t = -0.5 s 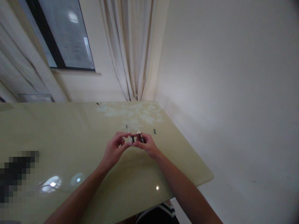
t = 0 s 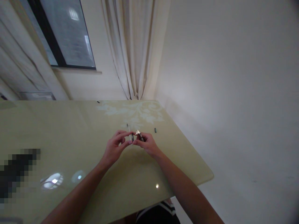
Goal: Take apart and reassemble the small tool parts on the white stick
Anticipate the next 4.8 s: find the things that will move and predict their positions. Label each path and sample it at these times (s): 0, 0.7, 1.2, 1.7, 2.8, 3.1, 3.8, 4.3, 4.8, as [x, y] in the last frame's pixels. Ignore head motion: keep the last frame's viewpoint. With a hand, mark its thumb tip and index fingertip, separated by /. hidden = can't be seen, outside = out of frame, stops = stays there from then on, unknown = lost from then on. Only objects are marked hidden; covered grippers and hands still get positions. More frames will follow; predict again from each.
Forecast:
silver and black razor handle: [141, 137] [140, 136] [140, 135] [135, 139] [134, 141] [134, 139] [140, 138] [168, 127] [163, 126]
black razor head piece: [132, 138] [131, 138] [133, 140] [128, 135] [130, 139] [130, 138] [129, 136] [163, 122] [163, 123]
thin white brush: [129, 129] [129, 129] [129, 129] [129, 129] [129, 129] [129, 129] [129, 129] [130, 133] [138, 133]
left hand: [131, 140]/[132, 132] [131, 142]/[132, 134] [134, 145]/[134, 134] [128, 138]/[129, 130] [131, 143]/[131, 134] [131, 141]/[131, 133] [129, 139]/[130, 130] [128, 144]/[133, 143] [135, 145]/[143, 143]
right hand: [132, 142]/[132, 139] [131, 140]/[131, 139] [132, 140]/[133, 141] [136, 136]/[130, 142] [135, 139]/[138, 149] [135, 137]/[137, 148] [133, 137]/[131, 139] [164, 125]/[163, 127] [159, 120]/[157, 127]

